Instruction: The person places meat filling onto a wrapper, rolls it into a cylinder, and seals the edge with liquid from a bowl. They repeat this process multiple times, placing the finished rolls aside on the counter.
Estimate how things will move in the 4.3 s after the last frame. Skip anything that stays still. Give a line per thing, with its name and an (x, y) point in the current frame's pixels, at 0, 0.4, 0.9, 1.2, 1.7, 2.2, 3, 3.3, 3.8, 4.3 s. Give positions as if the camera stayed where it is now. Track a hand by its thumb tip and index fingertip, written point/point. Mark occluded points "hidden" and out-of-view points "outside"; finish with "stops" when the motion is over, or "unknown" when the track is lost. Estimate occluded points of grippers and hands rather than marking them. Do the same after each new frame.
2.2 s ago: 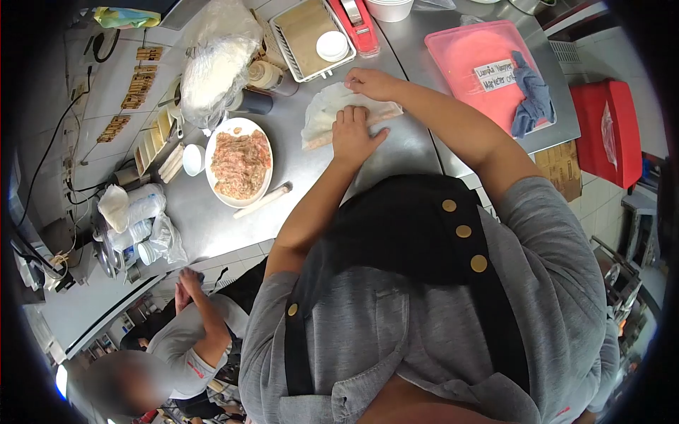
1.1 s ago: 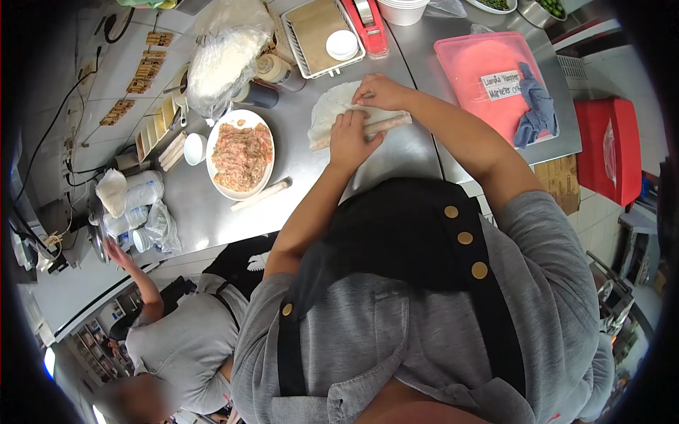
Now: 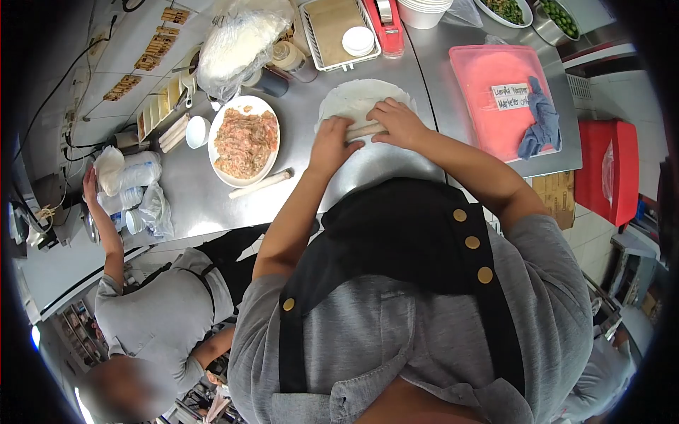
meat-filled lumpia wrapper roll: (365, 119) (366, 120) (366, 121) (367, 122) (362, 124) (363, 119) (360, 109) (358, 106) (352, 106) (351, 101)
left hand: (359, 144)/(350, 125) (362, 143)/(357, 131) (345, 149)/(340, 127) (334, 152)/(325, 127) (338, 154)/(329, 132) (357, 142)/(357, 131) (359, 127)/(357, 113) (359, 123)/(357, 111) (342, 125)/(341, 110) (343, 113)/(343, 101)
right hand: (374, 135)/(371, 122) (378, 136)/(376, 126) (402, 130)/(400, 119) (414, 125)/(411, 115) (401, 128)/(396, 117) (376, 131)/(368, 126) (378, 126)/(366, 116) (375, 118)/(365, 107) (373, 114)/(361, 103) (371, 107)/(356, 96)

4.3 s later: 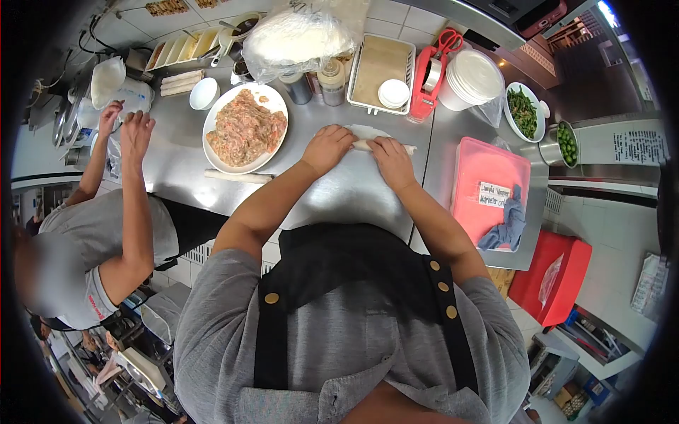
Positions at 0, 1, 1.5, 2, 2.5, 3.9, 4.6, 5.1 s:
meat-filled lumpia wrapper roll: (362, 143) (369, 178) (370, 183) (364, 192) (367, 194) (366, 195) (363, 185) (353, 168)
left hand: (350, 150)/(355, 139) (344, 189)/(358, 171) (195, 99)/(195, 88) (190, 102)/(198, 91) (304, 153)/(322, 144) (315, 218)/(329, 212) (349, 203)/(352, 192) (327, 199)/(331, 178)
right hand: (375, 156)/(368, 141) (380, 188)/(377, 172) (366, 194)/(358, 183) (368, 208)/(354, 197) (370, 212)/(357, 200) (376, 203)/(366, 192) (373, 194)/(363, 182) (357, 171)/(354, 148)

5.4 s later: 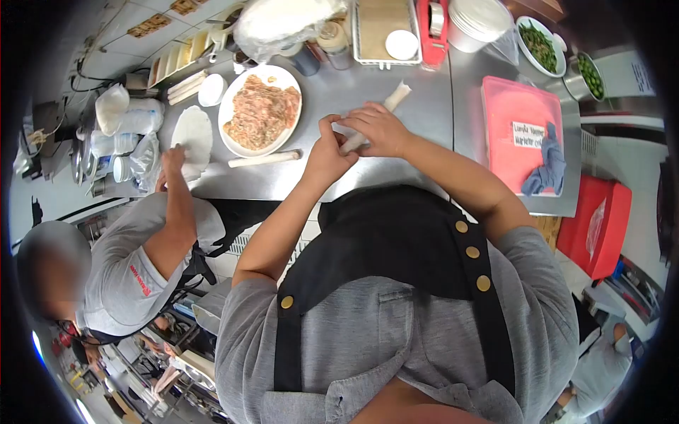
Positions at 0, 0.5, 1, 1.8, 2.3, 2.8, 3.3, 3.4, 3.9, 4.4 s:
meat-filled lumpia wrapper roll: (375, 119) (382, 106) (392, 101) (412, 133) (413, 142) (410, 136) (431, 142) (429, 140) (417, 151) (398, 170)
left hand: (352, 151)/(336, 119) (205, 95)/(208, 84) (214, 106)/(214, 98) (403, 147)/(401, 125) (398, 157)/(402, 136) (399, 155)/(402, 141) (411, 153)/(394, 137) (409, 150)/(405, 137) (405, 132)/(392, 118) (406, 159)/(409, 143)
right hand: (358, 151)/(342, 123) (351, 113)/(356, 90) (356, 107)/(376, 104) (367, 142)/(390, 137) (369, 158)/(390, 147) (373, 155)/(390, 132) (387, 148)/(405, 141) (386, 148)/(404, 141) (374, 166)/(398, 159) (371, 196)/(388, 180)

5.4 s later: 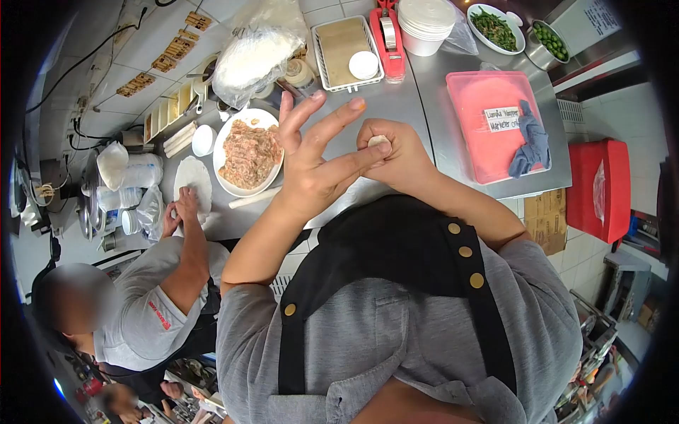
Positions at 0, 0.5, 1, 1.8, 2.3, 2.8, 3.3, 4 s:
meat-filled lumpia wrapper roll: (379, 144) (388, 137) (327, 133) (361, 117) (359, 128) (376, 133) (383, 137) (383, 137)
left hand: (372, 162)/(376, 152) (374, 168)/(369, 126) (281, 140)/(281, 109) (208, 153)/(210, 145) (213, 127)/(206, 115) (374, 149)/(369, 134) (381, 161)/(376, 155) (370, 148)/(369, 146)
right hand: (353, 167)/(364, 154) (355, 132)/(364, 94) (408, 109)/(335, 128) (333, 147)/(352, 139) (330, 145)/(348, 139) (346, 147)/(360, 143) (350, 150)/(368, 146) (351, 151)/(364, 144)

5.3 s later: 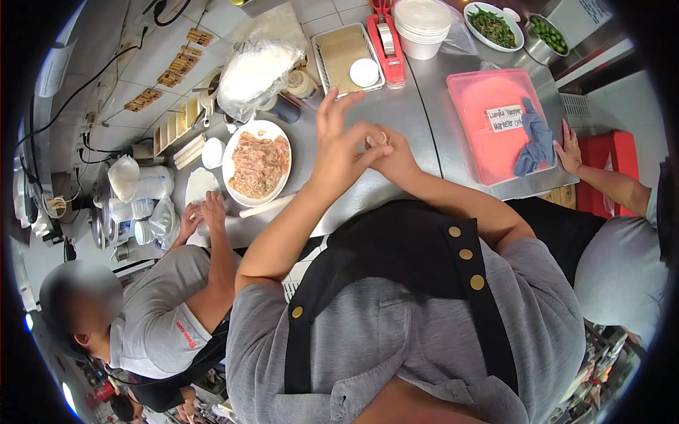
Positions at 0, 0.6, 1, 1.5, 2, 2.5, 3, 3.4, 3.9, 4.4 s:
meat-filled lumpia wrapper roll: (377, 141) (379, 162) (378, 172) (377, 165) (379, 152) (368, 150) (369, 142) (376, 167) (371, 166) (374, 170)
left hand: (374, 141)/(370, 132) (368, 166)/(372, 153) (364, 177)/(365, 172) (383, 177)/(370, 170) (381, 162)/(371, 156) (368, 150)/(367, 137) (334, 128)/(335, 94) (350, 168)/(359, 135) (343, 158)/(350, 132) (350, 150)/(344, 146)
right hand: (353, 159)/(368, 145) (355, 189)/(370, 177) (360, 196)/(372, 185) (360, 186)/(363, 175) (359, 172)/(369, 163) (357, 165)/(359, 141) (369, 118)/(349, 142) (356, 135)/(349, 167) (352, 149)/(346, 168) (348, 144)/(348, 177)

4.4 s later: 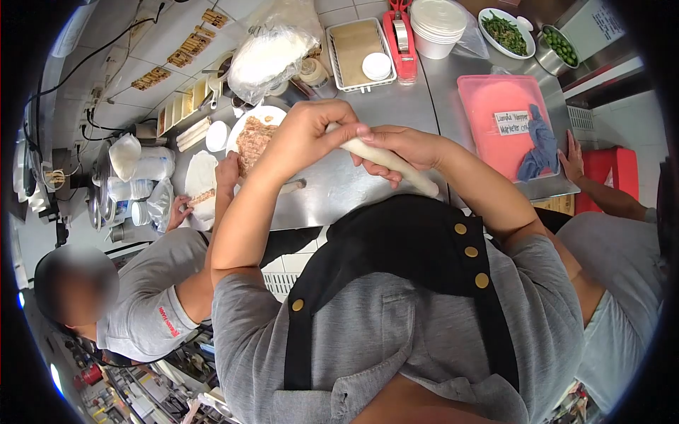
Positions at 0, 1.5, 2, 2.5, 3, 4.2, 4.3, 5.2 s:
meat-filled lumpia wrapper roll: (383, 158) (363, 122) (309, 200) (266, 204) (266, 200) stops
clear plastic bag of wrappers: (272, 56) (272, 56) (272, 56) (272, 56) (272, 56) (278, 46) (278, 45) (254, 48)
left hand: (360, 135)/(355, 131) (399, 154)/(379, 127) (303, 218)/(305, 203) (264, 210)/(262, 201) (250, 206)/(240, 202) (277, 64)/(275, 54) (276, 62)/(274, 53) (220, 27)/(221, 25)
right hand: (359, 129)/(356, 163) (368, 77)/(371, 87) (322, 195)/(320, 190) (301, 206)/(296, 196) (304, 201)/(303, 187) (431, 132)/(435, 124) (433, 130)/(437, 123) (304, 73)/(299, 78)

